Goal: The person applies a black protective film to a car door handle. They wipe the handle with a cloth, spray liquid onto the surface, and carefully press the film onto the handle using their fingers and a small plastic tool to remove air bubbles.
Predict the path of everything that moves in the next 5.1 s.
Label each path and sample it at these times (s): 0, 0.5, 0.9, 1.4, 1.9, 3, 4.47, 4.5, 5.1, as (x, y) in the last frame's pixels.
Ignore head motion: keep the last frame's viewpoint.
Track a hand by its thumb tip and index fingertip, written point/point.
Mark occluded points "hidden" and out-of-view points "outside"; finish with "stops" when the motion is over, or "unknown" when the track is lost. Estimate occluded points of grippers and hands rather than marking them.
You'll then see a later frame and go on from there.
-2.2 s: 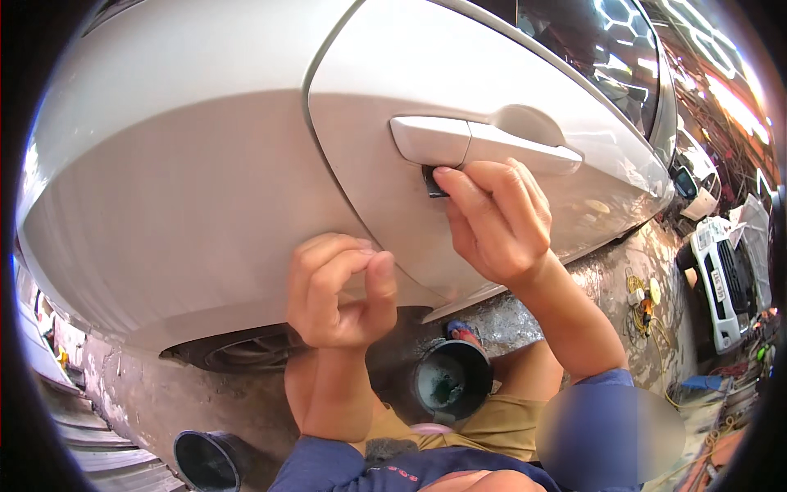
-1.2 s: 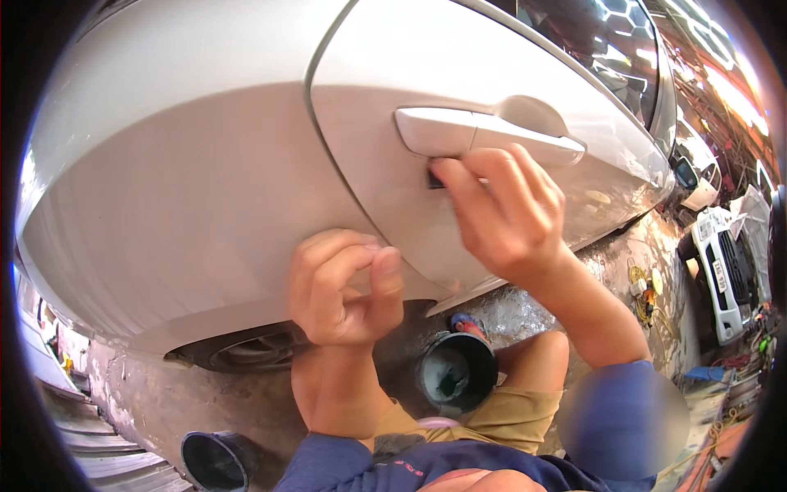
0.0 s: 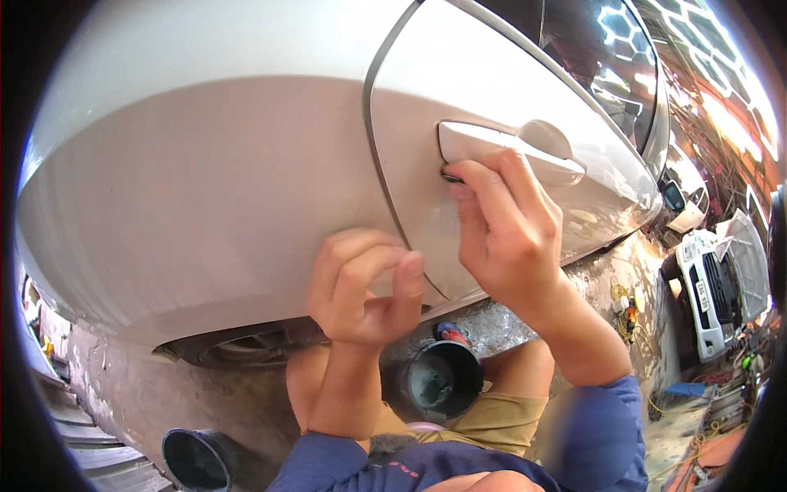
small black flexible sheet: (451, 175) (438, 170) (472, 192) (482, 196) (475, 187) (478, 191) (457, 262) (454, 249) (462, 287)
right hand: (468, 187)/(461, 170) (466, 188)/(457, 169) (500, 205)/(493, 190) (506, 211)/(504, 196) (496, 207)/(498, 194) (503, 219)/(502, 202) (447, 305)/(469, 263) (442, 306)/(466, 259) (460, 309)/(463, 282)

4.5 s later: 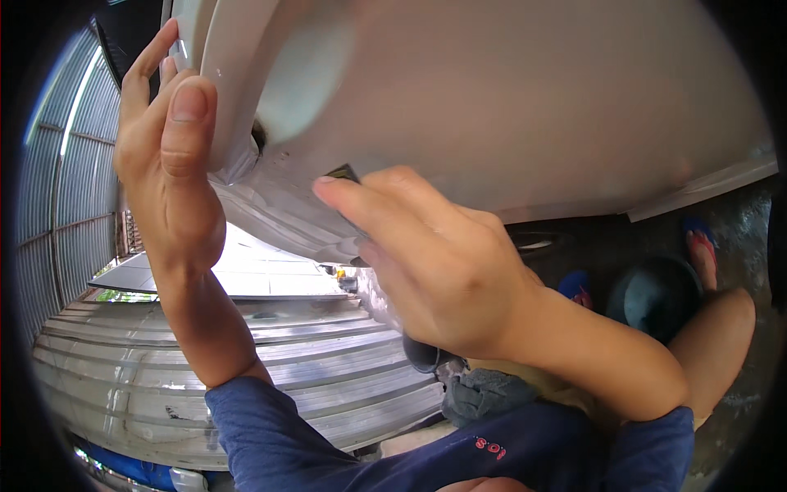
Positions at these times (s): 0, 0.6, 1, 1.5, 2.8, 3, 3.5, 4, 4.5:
small black flexible sheet: (347, 184) (401, 222) (400, 219) (303, 129) (277, 163) (269, 172) (281, 167) (270, 165) (275, 179)
left hand: (192, 100)/(221, 43) (244, 92)/(244, 58) (253, 110)/(228, 68) (288, 92)/(275, 58) (226, 92)/(237, 60) (229, 90)/(239, 61) (233, 94)/(238, 62) (223, 103)/(233, 57) (221, 97)/(235, 65)
right hand: (380, 249)/(346, 198) (407, 253)/(392, 218) (437, 270)/(406, 228) (372, 169)/(341, 126) (358, 215)/(333, 171) (347, 214)/(324, 169) (348, 218)/(333, 167) (341, 213)/(340, 161) (342, 213)/(337, 168)

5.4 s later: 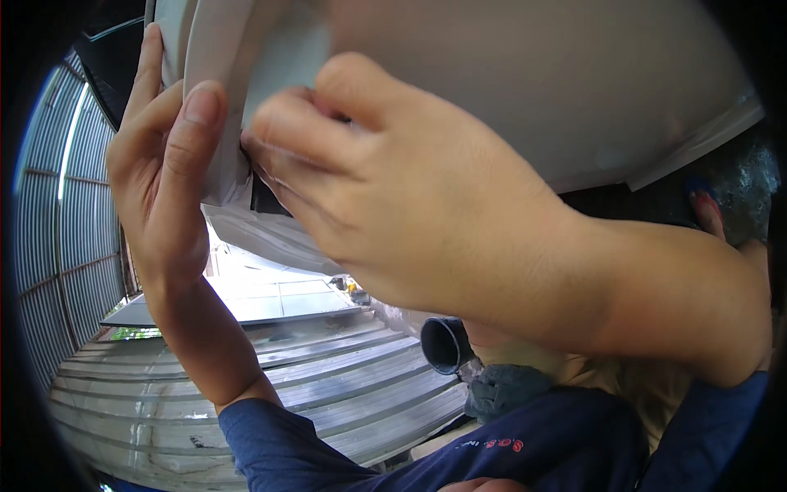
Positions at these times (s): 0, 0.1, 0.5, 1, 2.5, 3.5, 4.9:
small black flexible sheet: (262, 194) (270, 201) (273, 197) (298, 246) (686, 137) (639, 219) (611, 234)
grey microfiber cloth: (507, 390) (507, 390) (507, 390) (507, 390) (382, 136) (516, 395) (496, 390)
left hand: (196, 111)/(222, 75) (204, 110)/(226, 75) (210, 104)/(230, 80) (181, 113)/(212, 76) (463, 129)/(359, 103) (524, 424)/(531, 392) (364, 237)/(329, 238)
right hand: (351, 226)/(341, 201) (357, 218)/(345, 191) (338, 216)/(332, 184) (394, 301)/(359, 252) (709, 125)/(678, 90) (640, 218)/(611, 158) (620, 383)/(612, 78)

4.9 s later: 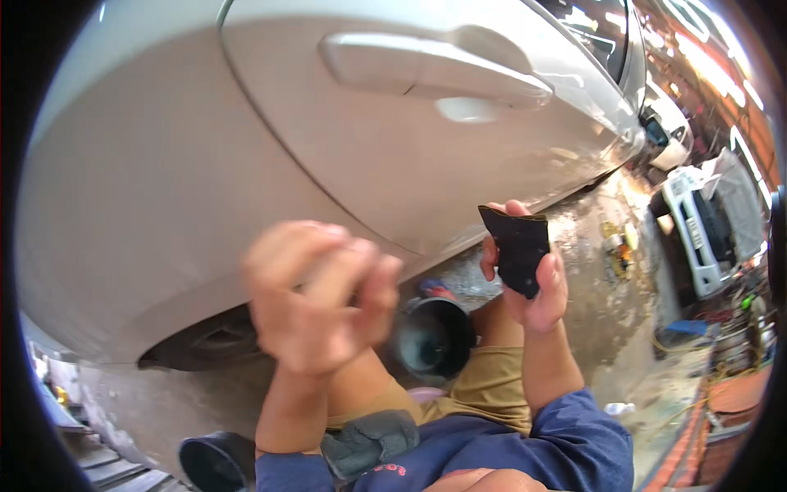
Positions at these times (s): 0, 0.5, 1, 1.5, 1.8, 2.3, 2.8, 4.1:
small black flexible sheet: (518, 248) (504, 200) (359, 281) (305, 136) (291, 94) (450, 197) (475, 241) (473, 260)
left hand: (381, 253)/(363, 243) (444, 73)/(373, 35) (441, 77)/(294, 83) (461, 11)/(291, 13) (521, 35)/(338, 23) (459, 43)/(349, 34) (464, 248)/(439, 214) (449, 261)/(432, 234)
right hand: (557, 264)/(511, 205) (501, 191)/(516, 163) (357, 304)/(379, 271) (295, 281)/(323, 156) (282, 256)/(284, 139) (430, 227)/(477, 174) (476, 251)/(483, 211) (472, 260)/(466, 235)

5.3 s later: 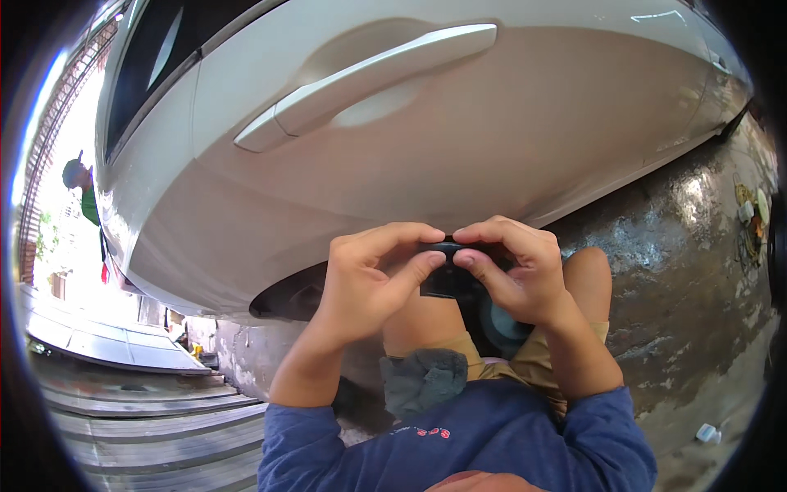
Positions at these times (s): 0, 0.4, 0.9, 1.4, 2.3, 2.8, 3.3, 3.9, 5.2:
small black flexible sheet: (450, 267) (444, 288) (432, 270) (417, 260) (416, 256) (380, 156) (317, 130) (300, 136) (283, 128)
left hand: (437, 262)/(435, 238) (431, 271)/(430, 252) (413, 263)/(412, 248) (402, 262)/(399, 244) (399, 259)/(390, 238) (399, 86)/(346, 82) (341, 106)/(316, 65) (315, 109)/(302, 86) (321, 103)/(302, 90)
right hand: (461, 259)/(460, 235) (466, 263)/(457, 251) (447, 252)/(439, 235) (429, 254)/(422, 242) (436, 265)/(440, 247) (392, 182)/(402, 159) (317, 169)/(331, 146) (304, 190)/(306, 168) (288, 185)/(291, 151)

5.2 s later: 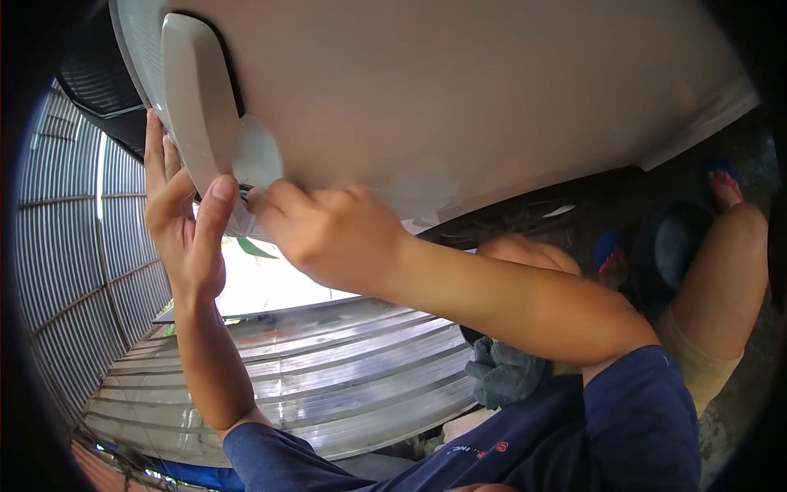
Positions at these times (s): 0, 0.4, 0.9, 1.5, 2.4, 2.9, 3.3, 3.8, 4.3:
small black flexible sheet: (247, 192) (255, 193) (430, 191) (564, 291) (424, 292) (260, 89) outside (254, 30) (259, 18)
grey microfiber cloth: (505, 373) (505, 373) (505, 373) (511, 354) (550, 342) (474, 412) (405, 293) (373, 223) (393, 226)
left hand: (227, 186)/(231, 156) (224, 177)/(227, 145) (324, 285)/(305, 259) (498, 309)/(518, 288) (418, 294)/(435, 289) (249, 85)/(255, 90) (314, 29)/(304, 39) (280, 73)/(267, 91) (285, 64)/(272, 86)
right hand: (287, 229)/(269, 202) (301, 227)/(280, 205) (473, 208)/(446, 184) (560, 302)/(556, 291) (585, 323)/(598, 306) (618, 235)/(586, 267) (397, 153)/(394, 115) (357, 183)/(333, 131) (385, 173)/(330, 159)

